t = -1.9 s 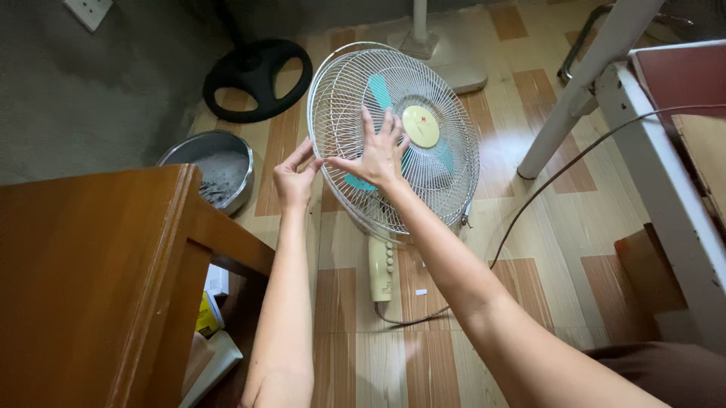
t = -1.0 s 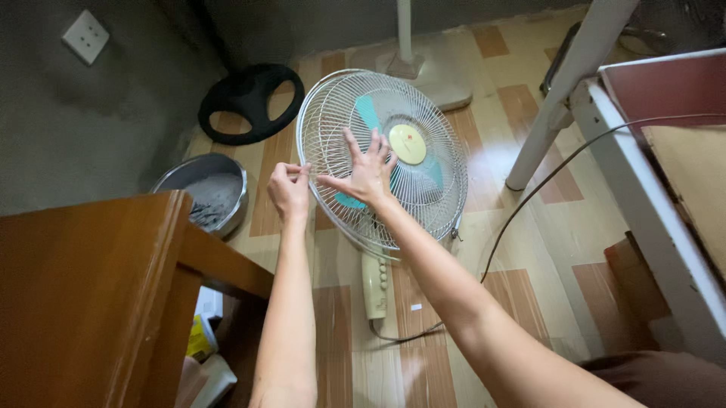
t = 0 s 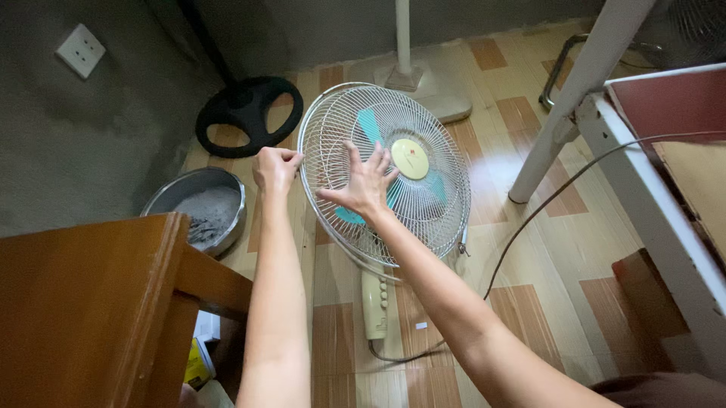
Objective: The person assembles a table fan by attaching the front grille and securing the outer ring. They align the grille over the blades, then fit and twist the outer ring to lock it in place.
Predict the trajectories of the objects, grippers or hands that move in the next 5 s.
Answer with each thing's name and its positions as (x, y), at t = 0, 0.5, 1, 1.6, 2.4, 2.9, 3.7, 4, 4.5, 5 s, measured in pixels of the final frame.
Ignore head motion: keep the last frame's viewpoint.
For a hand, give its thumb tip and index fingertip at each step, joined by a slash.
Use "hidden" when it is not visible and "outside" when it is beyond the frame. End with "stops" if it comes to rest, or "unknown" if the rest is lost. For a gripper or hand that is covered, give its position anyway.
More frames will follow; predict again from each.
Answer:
right hand: (318, 197)/(348, 141) (318, 196)/(336, 148) (315, 195)/(349, 136) (315, 178)/(350, 134) (314, 165)/(348, 128) (314, 164)/(347, 117) (315, 164)/(346, 126) (326, 142)/(345, 114) (420, 156)/(454, 160) (401, 160)/(432, 148)

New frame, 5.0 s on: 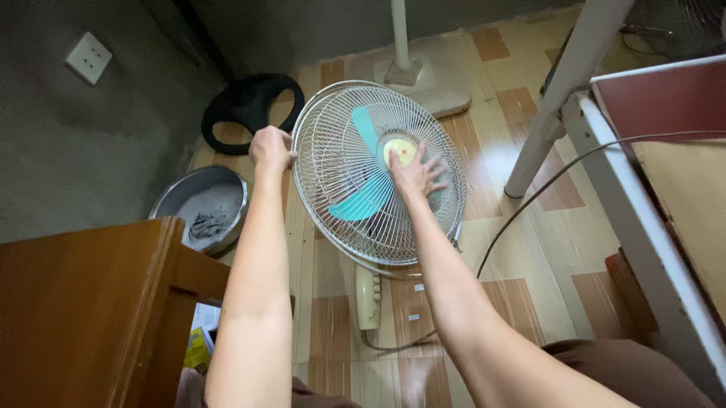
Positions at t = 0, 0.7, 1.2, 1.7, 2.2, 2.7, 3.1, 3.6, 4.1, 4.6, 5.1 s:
cream fan body with teal blades: (372, 218) (357, 209) stops
left hand: (296, 157)/(290, 145) (300, 144)/(297, 140) (300, 141)/(300, 139) (294, 142)/(293, 143) (296, 142)/(296, 141) (296, 143)/(295, 143) (293, 143)/(291, 144) (293, 141)/(296, 126) (297, 128)/(294, 121) (293, 121)/(295, 123) (297, 125)/(293, 123)
right hand: (392, 153)/(424, 140) (315, 127)/(310, 112) (317, 128)/(323, 112) (302, 129)/(317, 102) (306, 125)/(309, 111) (303, 129)/(308, 120) (301, 131)/(307, 126) (301, 128)/(307, 125) (300, 126)/(306, 121) (301, 124)/(309, 122) (304, 123)/(305, 118)

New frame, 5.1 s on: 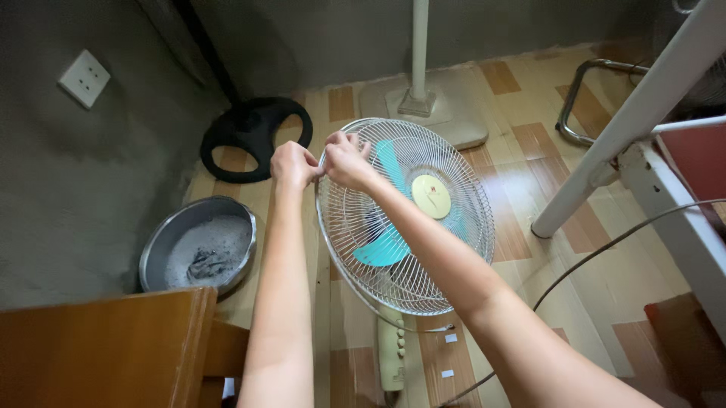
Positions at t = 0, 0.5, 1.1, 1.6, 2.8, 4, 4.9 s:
cream fan body with teal blades: (391, 265) (390, 265) (387, 266) (390, 266) (394, 246) (390, 252) (396, 253)
left hand: (320, 169)/(316, 166) (321, 172)/(317, 165) (322, 178)/(316, 168) (317, 183)/(314, 175) (322, 177)/(329, 148) (321, 180)/(328, 150) (327, 164)/(327, 158)
right hand: (329, 168)/(329, 161) (343, 143)/(334, 126) (354, 129)/(348, 126) (348, 142)/(347, 138) (370, 153)/(391, 139) (366, 142)/(373, 140) (371, 141)/(369, 140)

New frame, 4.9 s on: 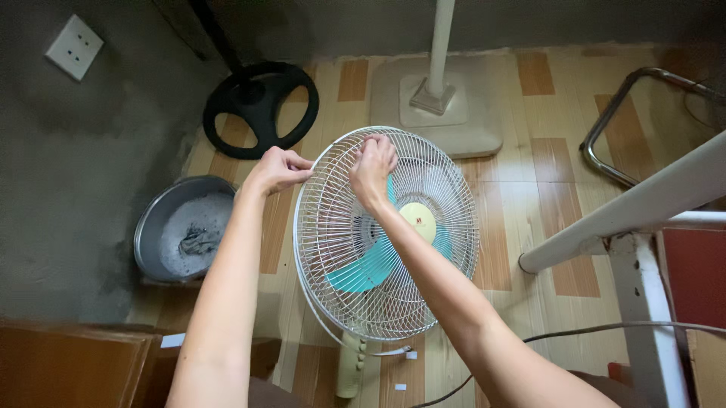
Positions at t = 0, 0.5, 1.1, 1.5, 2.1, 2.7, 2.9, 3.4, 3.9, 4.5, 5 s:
thin white outer ring: (295, 227) (293, 217) (292, 206) (289, 204) (289, 215) (291, 252) (291, 224) (287, 219) (288, 210) (285, 229) (281, 240)
left hand: (312, 174)/(314, 165) (318, 168)/(325, 148) (335, 146)/(338, 135) (347, 136)/(349, 129) (349, 135)/(354, 127) (342, 132)/(349, 127) (350, 133)/(353, 127) (348, 133)/(351, 124) (339, 129)/(340, 128) (300, 182)/(292, 176) (290, 199)/(285, 192)
right hand: (362, 154)/(361, 151) (359, 152)/(362, 146) (359, 152)/(361, 146) (359, 150)/(362, 142) (364, 149)/(364, 142) (362, 148)/(363, 145) (361, 147)/(363, 144) (363, 149)/(363, 146) (361, 149)/(364, 144) (353, 153)/(356, 150) (344, 163)/(344, 162)

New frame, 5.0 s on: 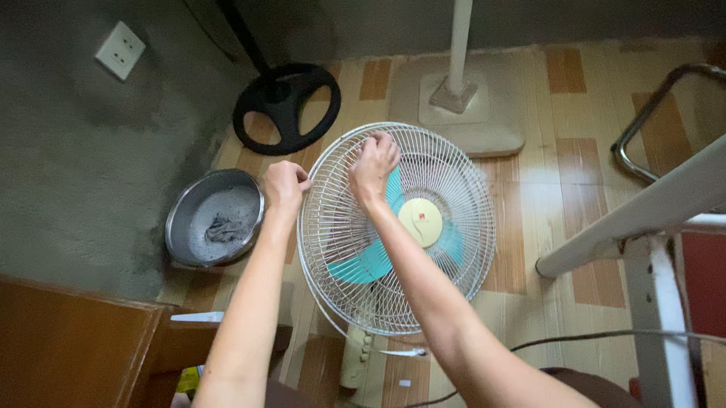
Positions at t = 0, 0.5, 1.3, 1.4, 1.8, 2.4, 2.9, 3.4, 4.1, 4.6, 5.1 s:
white wire front grille: (400, 227) (397, 220) (380, 207) (373, 207) (376, 204) (374, 200) (396, 193) (401, 215) (395, 216) stops
thin white outer ring: (298, 221) (292, 213) (278, 202) (277, 202) (274, 202) (277, 198) (302, 187) (311, 185) stops
cream fan body with teal blades: (378, 271) (374, 268) (370, 261) (368, 261) (374, 260) (377, 258) (395, 254) (390, 268) stops
left hand: (309, 183)/(306, 176) (298, 183)/(294, 179) (282, 189)/(276, 185) (281, 191)/(275, 187) (276, 190)/(271, 186) (276, 201)/(272, 196) (301, 185)/(300, 177) (308, 176)/(308, 167) (306, 180)/(309, 169) stops
right hand: (362, 151)/(362, 150) (343, 153)/(341, 141) (431, 168)/(443, 147) (474, 178)/(500, 167) (497, 190)/(489, 192) (494, 181)/(491, 174) (493, 179)/(507, 162) (364, 237)/(381, 186) (328, 260)/(343, 195) (318, 258)/(336, 192) (321, 270)/(323, 202)

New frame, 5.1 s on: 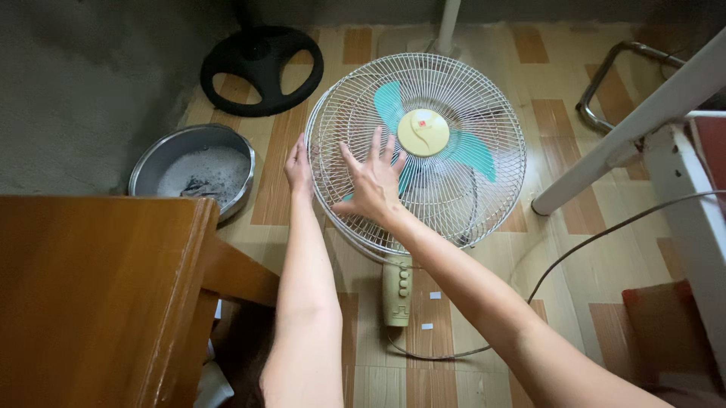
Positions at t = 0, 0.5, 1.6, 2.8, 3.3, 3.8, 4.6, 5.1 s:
left hand: (299, 142)/(304, 134) (302, 139)/(308, 131) (310, 140)/(311, 138) (311, 156)/(313, 153) (314, 163)/(312, 155) (319, 178)/(314, 169) (328, 201)/(321, 188) (329, 198)/(324, 190)
right hand: (339, 215)/(342, 141) (340, 203)/(343, 140) (340, 195)/(351, 129) stops

